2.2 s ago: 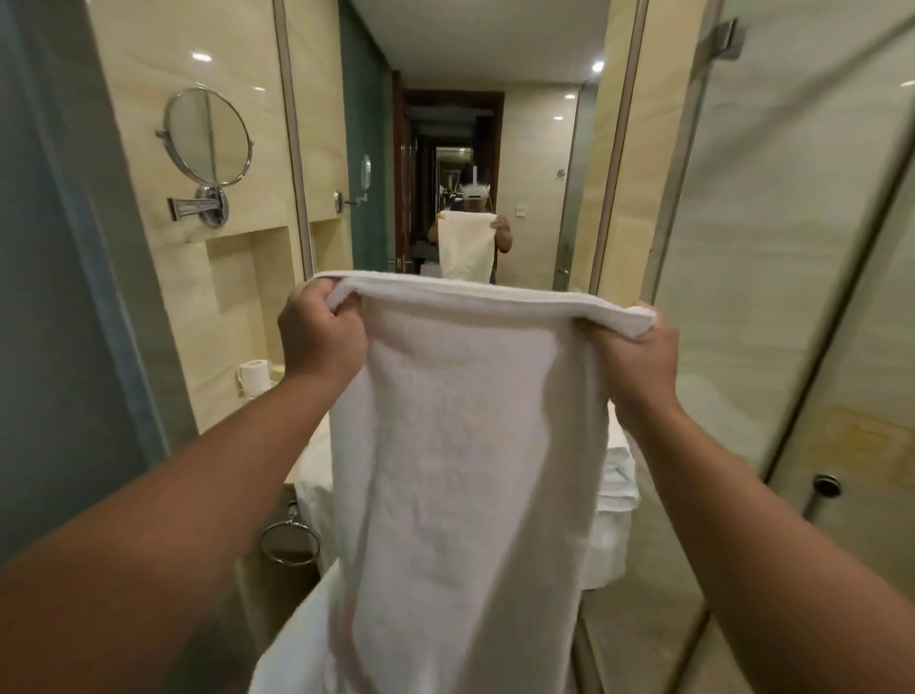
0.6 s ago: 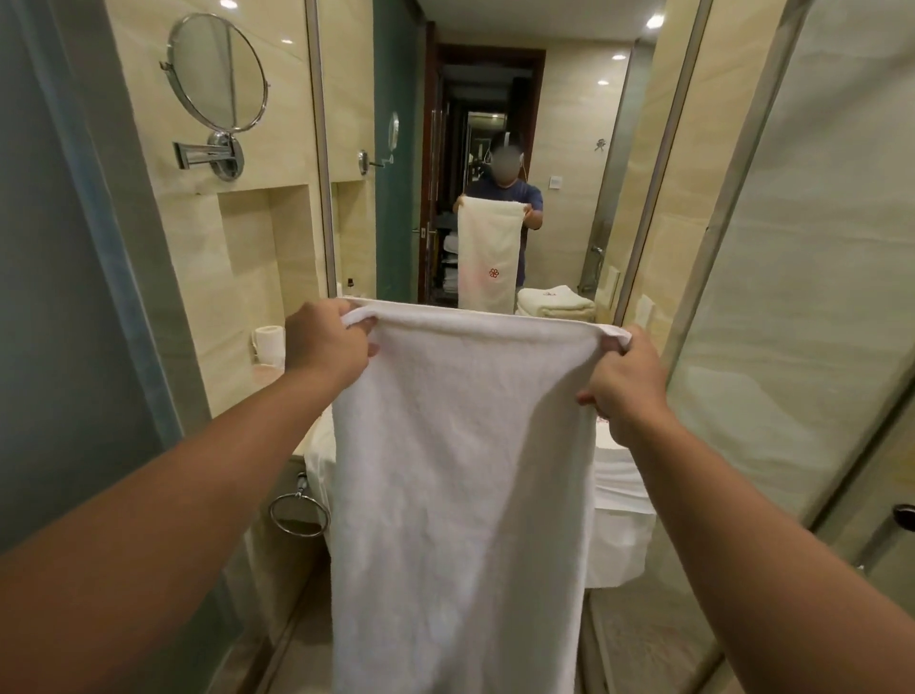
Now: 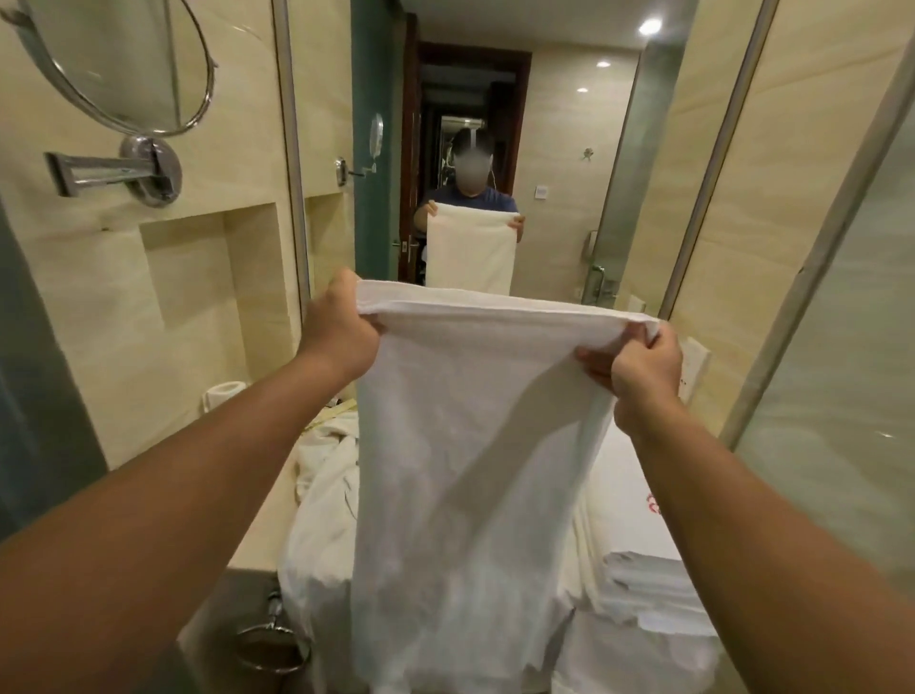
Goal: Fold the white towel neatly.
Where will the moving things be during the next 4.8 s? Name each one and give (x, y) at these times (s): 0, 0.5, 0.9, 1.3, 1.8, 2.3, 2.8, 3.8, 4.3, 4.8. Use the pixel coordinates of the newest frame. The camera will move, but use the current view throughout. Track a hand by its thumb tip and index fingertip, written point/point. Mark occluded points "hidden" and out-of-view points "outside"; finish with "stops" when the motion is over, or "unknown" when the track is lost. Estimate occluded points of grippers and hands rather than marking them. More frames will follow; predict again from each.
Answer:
pink-stained white towel with red logo: (475, 486) (466, 413) (455, 430) (449, 490) (449, 541) (452, 551) (459, 568) (447, 599) (472, 574) (482, 560)
left hand: (380, 315)/(366, 285) (403, 302)/(395, 300) (397, 361)/(391, 359) (392, 430)/(389, 423) (368, 547)/(377, 542) (372, 565)/(372, 544) (402, 616)/(358, 604) (403, 599)/(403, 575) (415, 558)/(423, 546) (437, 507)/(454, 502)
right hand: (642, 325)/(626, 329) (561, 310)/(552, 308) (522, 362)/(519, 356) (520, 427)/(522, 424) (533, 557)/(515, 539) (526, 555)/(515, 543) (510, 634)/(547, 626) (489, 630)/(478, 628) (531, 582)/(512, 596) (528, 571)/(491, 589)

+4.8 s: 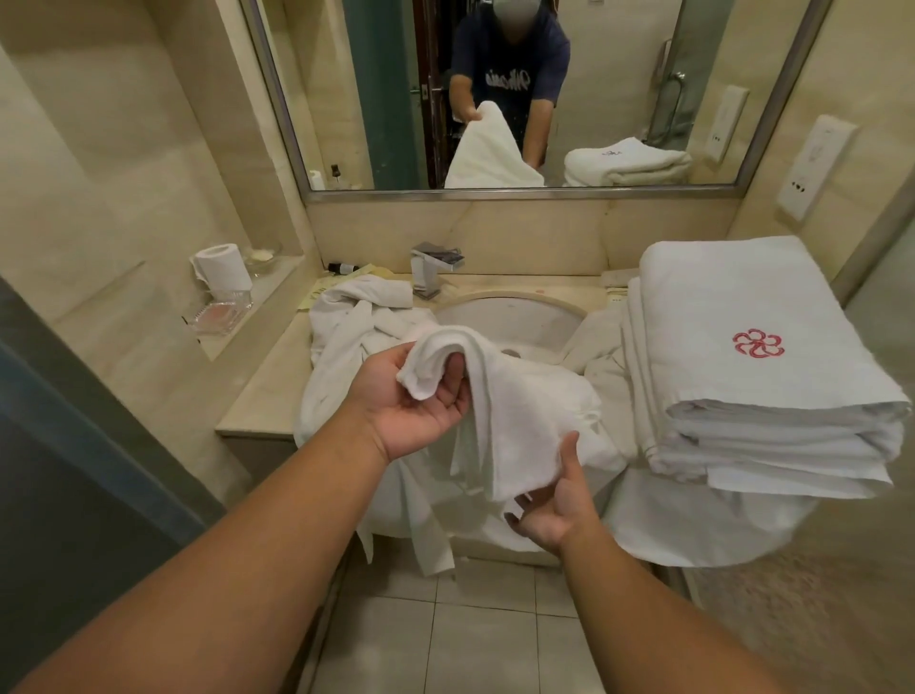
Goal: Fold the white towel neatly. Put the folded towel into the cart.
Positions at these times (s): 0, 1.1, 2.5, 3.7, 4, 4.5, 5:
pink-stained white towel with red logo: (508, 415) (484, 444) (469, 345) (471, 351) (491, 371) (492, 337) (504, 249)
left hand: (438, 349)/(462, 342) (353, 494)/(355, 486) (428, 325)/(429, 344) (438, 309)/(423, 320) (462, 338)/(445, 352) (452, 313)/(465, 340) (438, 241)/(477, 240)
right hand: (568, 428)/(524, 449) (593, 503)/(591, 456) (444, 371)/(448, 296) (515, 308)/(519, 331) (522, 364)/(521, 374) (529, 330)/(507, 350) (574, 277)/(560, 261)

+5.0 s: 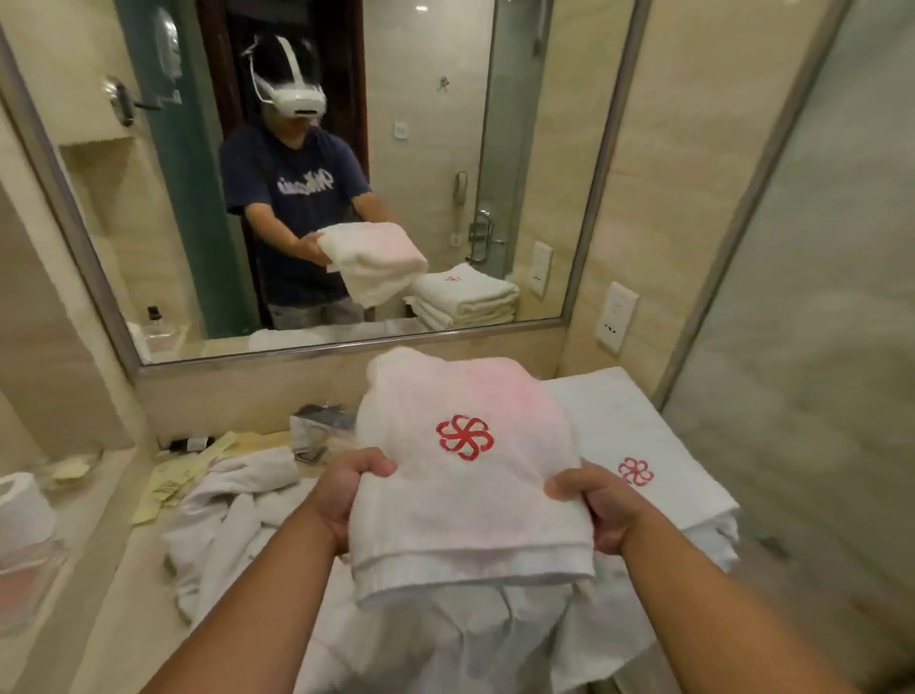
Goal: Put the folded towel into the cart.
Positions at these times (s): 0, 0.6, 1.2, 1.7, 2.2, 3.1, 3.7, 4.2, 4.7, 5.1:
pink-stained white towel with red logo: (469, 472) outside hidden hidden hidden hidden hidden hidden hidden hidden
left hand: (398, 475)/(436, 464) outside unknown
right hand: (551, 503)/(518, 468) outside unknown

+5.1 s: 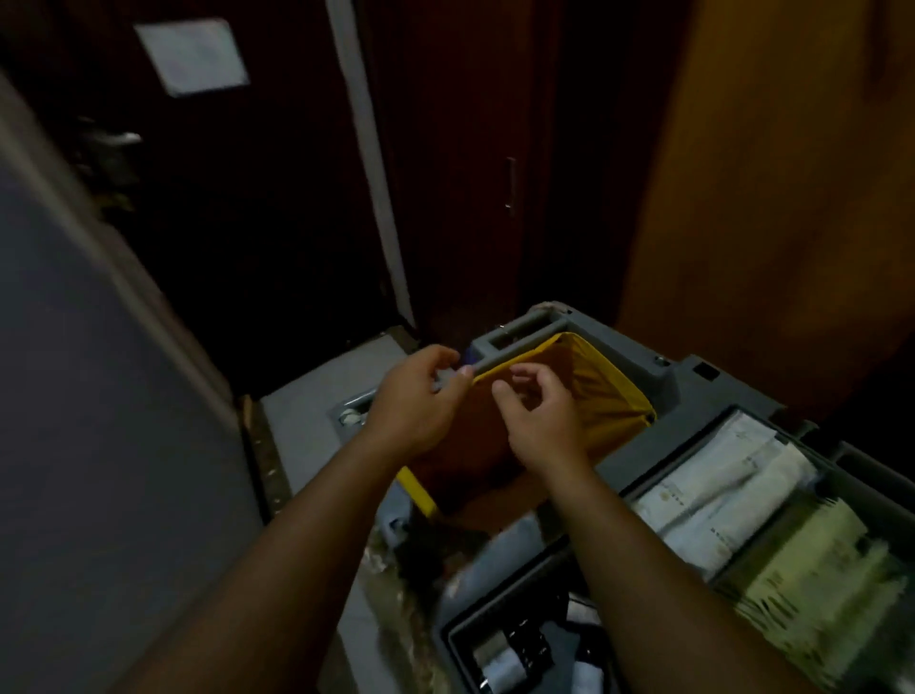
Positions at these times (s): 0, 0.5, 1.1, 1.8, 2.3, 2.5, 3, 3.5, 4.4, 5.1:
right hand: (499, 380)/(507, 367) outside unknown

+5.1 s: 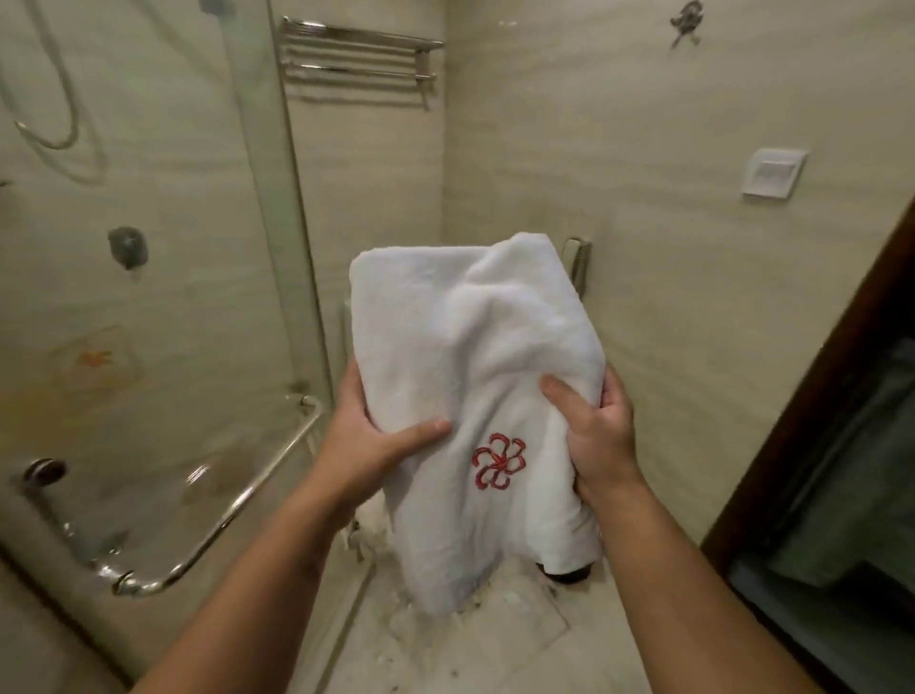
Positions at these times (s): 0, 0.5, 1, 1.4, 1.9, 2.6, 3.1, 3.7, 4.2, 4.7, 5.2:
white towel with red logo: (479, 415) (783, 363) outside outside outside outside (883, 290) (904, 323) hidden hidden hidden
left hand: (457, 427)/(383, 342) (753, 324)/(717, 266) outside outside outside outside (864, 277)/(858, 267) (870, 291)/(861, 289) outside outside outside
right hand: (541, 380)/(558, 355) (859, 359)/outside outside outside outside outside (905, 290)/(910, 281) (914, 300)/outside outside outside outside

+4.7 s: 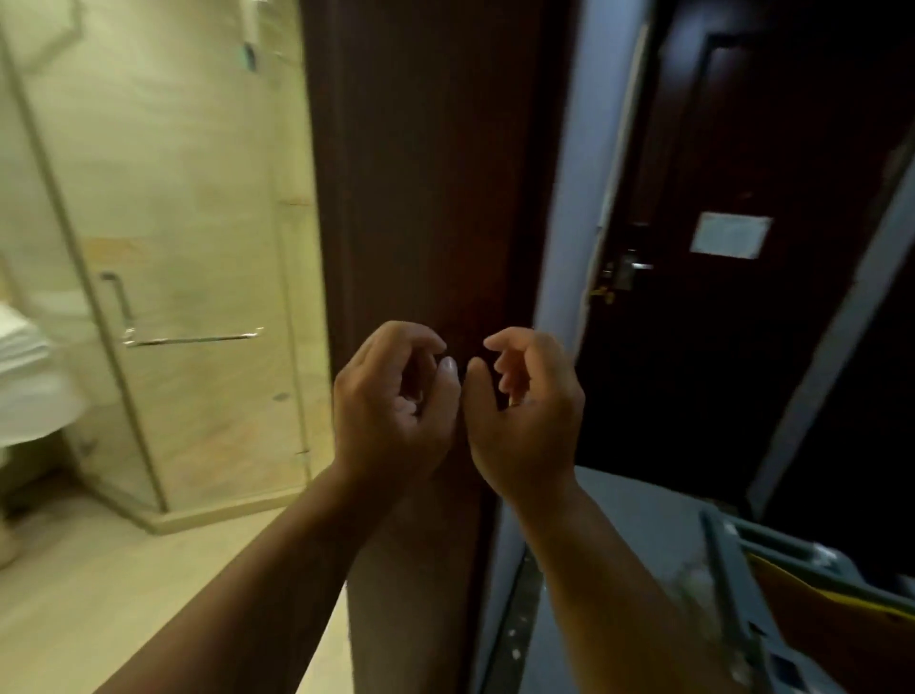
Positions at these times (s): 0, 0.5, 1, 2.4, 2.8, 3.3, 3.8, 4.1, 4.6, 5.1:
plain white folded towel: (17, 336) (17, 336) (17, 336) (17, 336) outside outside outside outside outside (99, 291)
left hand: (446, 359)/(442, 359) (33, 349)/(26, 345) outside outside outside outside outside outside outside (97, 264)/(116, 252)
right hand: (488, 355)/(497, 345) (104, 355)/(97, 335) (35, 360)/(32, 341) outside outside outside/(1, 322) outside outside outside/(40, 251) (118, 275)/(146, 277)

